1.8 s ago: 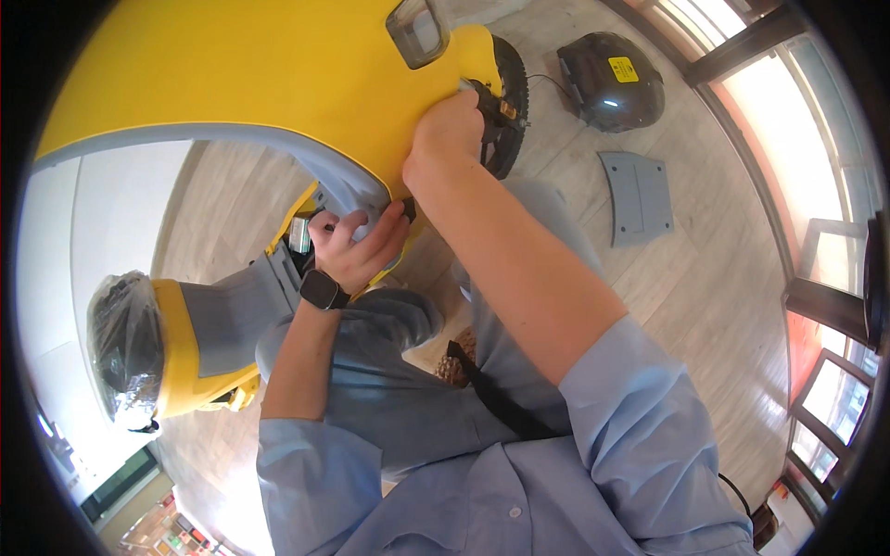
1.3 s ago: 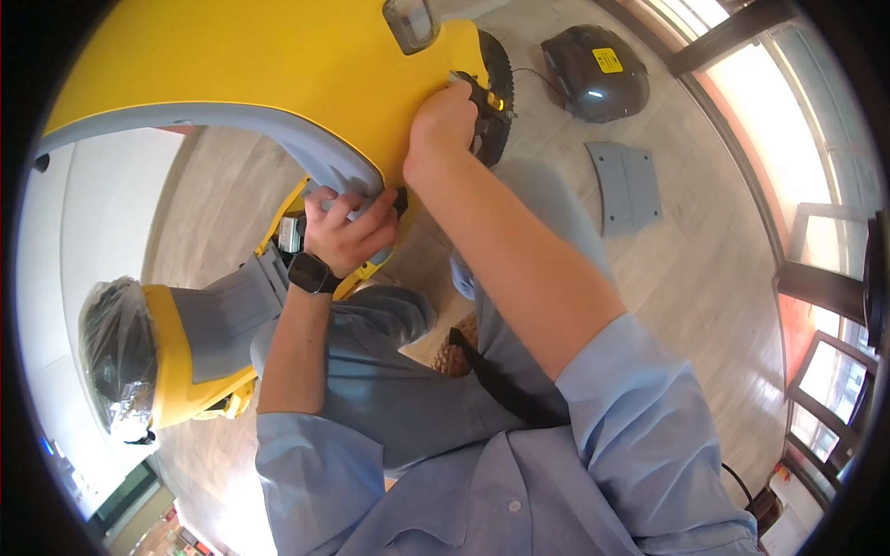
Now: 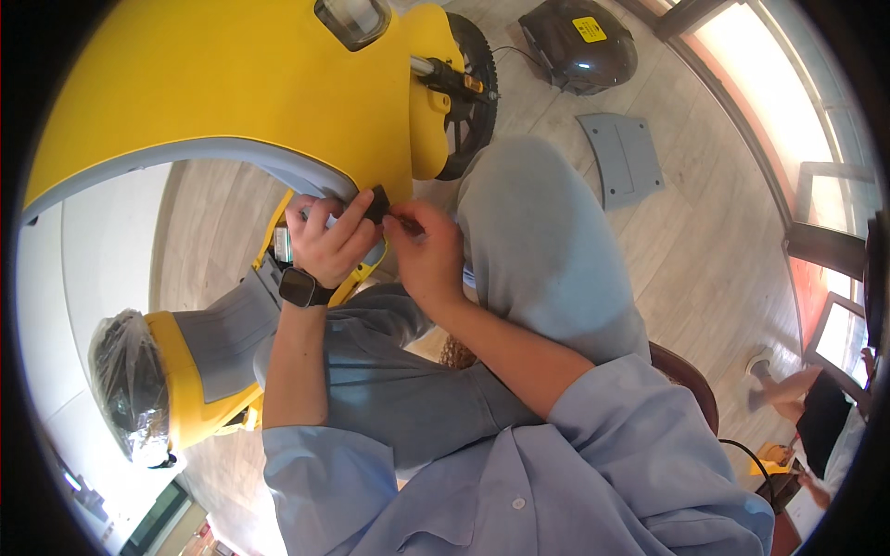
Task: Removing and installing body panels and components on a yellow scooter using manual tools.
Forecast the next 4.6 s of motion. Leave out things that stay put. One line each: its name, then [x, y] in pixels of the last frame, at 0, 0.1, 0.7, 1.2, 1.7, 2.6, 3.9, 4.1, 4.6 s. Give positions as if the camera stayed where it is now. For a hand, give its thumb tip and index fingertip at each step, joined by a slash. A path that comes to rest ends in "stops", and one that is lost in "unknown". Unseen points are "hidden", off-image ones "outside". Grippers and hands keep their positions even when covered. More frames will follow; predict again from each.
left hand: [371, 225]/[362, 226] [371, 225]/[363, 226] [369, 223]/[363, 224] [366, 228]/[364, 227] [356, 233]/[344, 226] [284, 269]/[282, 280] [289, 327]/[286, 341] [287, 324]/[280, 336] [286, 354]/[284, 366]
right hand: [390, 217]/[395, 212] [389, 218]/[394, 211] [390, 214]/[393, 210] [385, 211]/[392, 219] [391, 214]/[396, 225] [176, 255]/[196, 255] [607, 220]/[613, 223] [594, 216]/[597, 221] [600, 226]/[604, 222]

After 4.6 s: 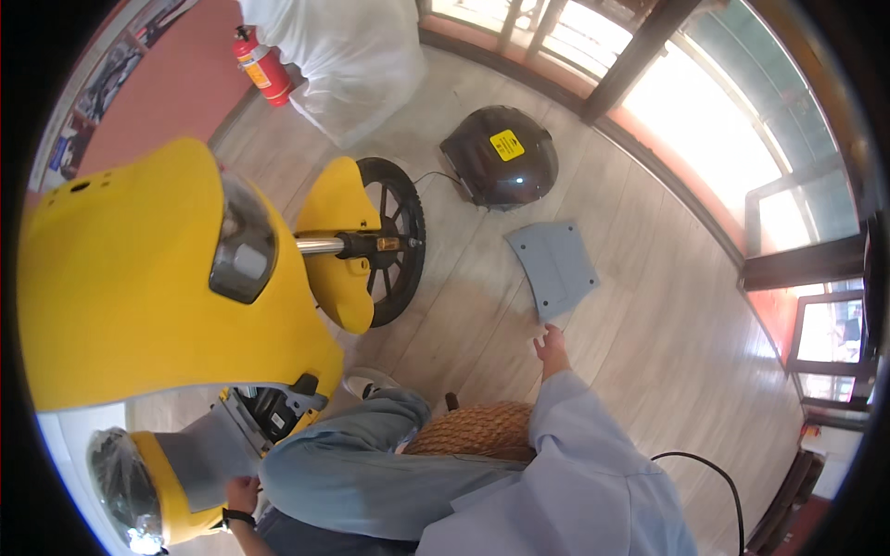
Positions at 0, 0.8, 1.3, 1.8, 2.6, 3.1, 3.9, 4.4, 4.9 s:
gray plastic cover panel with four holes: [555, 265] [552, 261] [550, 253] [622, 217] [485, 416] [271, 489] [197, 478] [199, 462] [213, 444]
left hand: [253, 482]/[252, 491] [262, 500]/[259, 498] [247, 480]/[244, 481] [250, 441]/[245, 449] [245, 471]/[249, 470] [240, 512]/[246, 511] [249, 458]/[266, 445] [236, 443]/[241, 442] [242, 451]/[247, 449]
right hand: [532, 331]/[536, 325] [537, 312]/[531, 316] [540, 307]/[540, 307] [617, 277]/[618, 276] [582, 312]/[576, 284] [365, 444]/[366, 428] [289, 451]/[285, 432] [250, 427]/[259, 420] [250, 346]/[253, 338]

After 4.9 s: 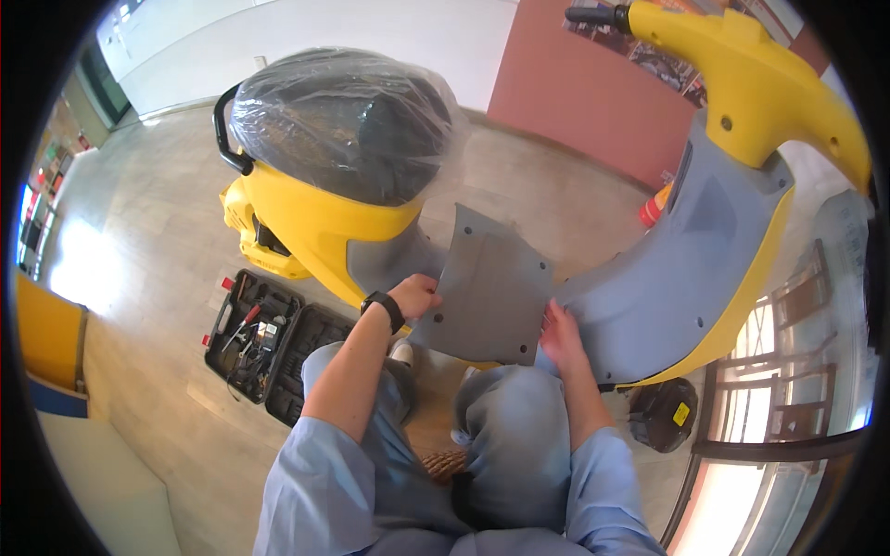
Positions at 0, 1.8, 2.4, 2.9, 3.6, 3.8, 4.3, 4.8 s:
gray plastic cover panel with four holes: [491, 292] [483, 311] [513, 269] [522, 245] [506, 271] [497, 254] [505, 256] [498, 270]
small dark screw: hidden hidden hidden hidden [501, 182] [512, 198] [540, 240] [564, 279]
left hand: [439, 302]/[435, 305] [515, 371]/[503, 364] [494, 318]/[490, 314] [452, 269]/[443, 265] [467, 242]/[469, 245] [458, 240]/[462, 242] [469, 261]/[471, 257] [471, 334]/[475, 331]
right hand: [548, 302]/[550, 302] [535, 324]/[543, 324] [568, 251]/[568, 250] [563, 180]/[569, 193] [498, 186]/[506, 194] [530, 185]/[538, 188] [550, 283]/[557, 290] [539, 284]/[553, 292]

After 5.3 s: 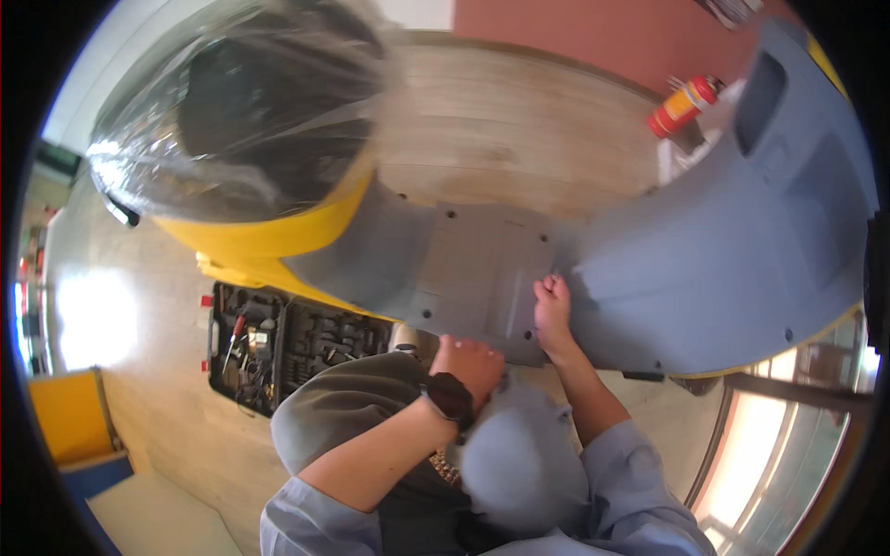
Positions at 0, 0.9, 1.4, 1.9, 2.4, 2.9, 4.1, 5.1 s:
gray plastic cover panel with four holes: [485, 278] [491, 276] [486, 274] [486, 275] [483, 276] [496, 276] [474, 261] [474, 261]
left hand: [485, 372]/[485, 365] [502, 358]/[497, 353] [485, 350]/[501, 299] [482, 347]/[502, 299] [483, 349]/[501, 301] [536, 351]/[535, 356] [563, 403]/[564, 412] [555, 409]/[563, 414]
right hand: [536, 283]/[544, 289] [509, 270]/[522, 260] [483, 243]/[496, 224] [481, 238]/[497, 221] [505, 212]/[518, 210] [523, 206]/[533, 207] [453, 306]/[455, 302] [447, 307]/[452, 301]

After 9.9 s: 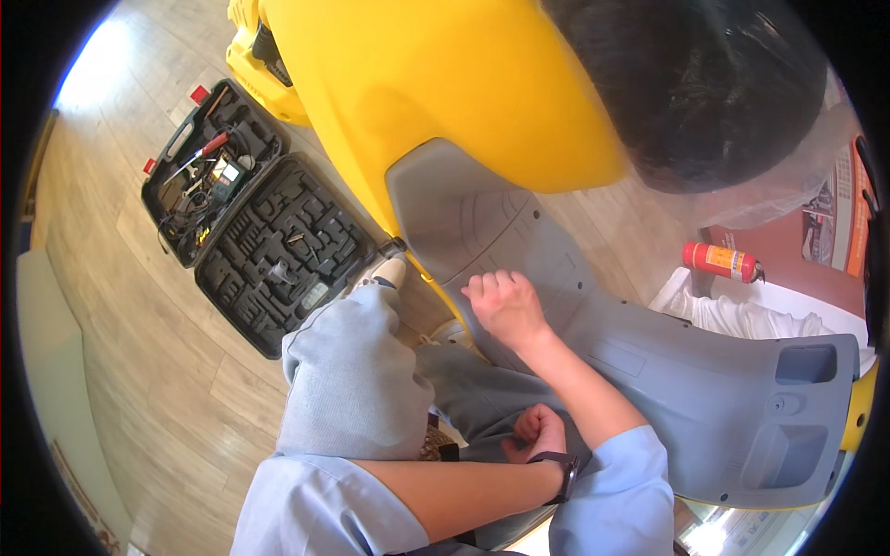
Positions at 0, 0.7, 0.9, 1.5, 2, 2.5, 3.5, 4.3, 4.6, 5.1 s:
left hand: [498, 431]/[517, 443] [498, 431]/[518, 443] [497, 431]/[517, 442] [498, 430]/[517, 441] [497, 431]/[518, 442] [497, 430]/[516, 442] [496, 432]/[519, 443] [498, 431]/[517, 443] [494, 434]/[513, 446] [489, 454]/[508, 465]

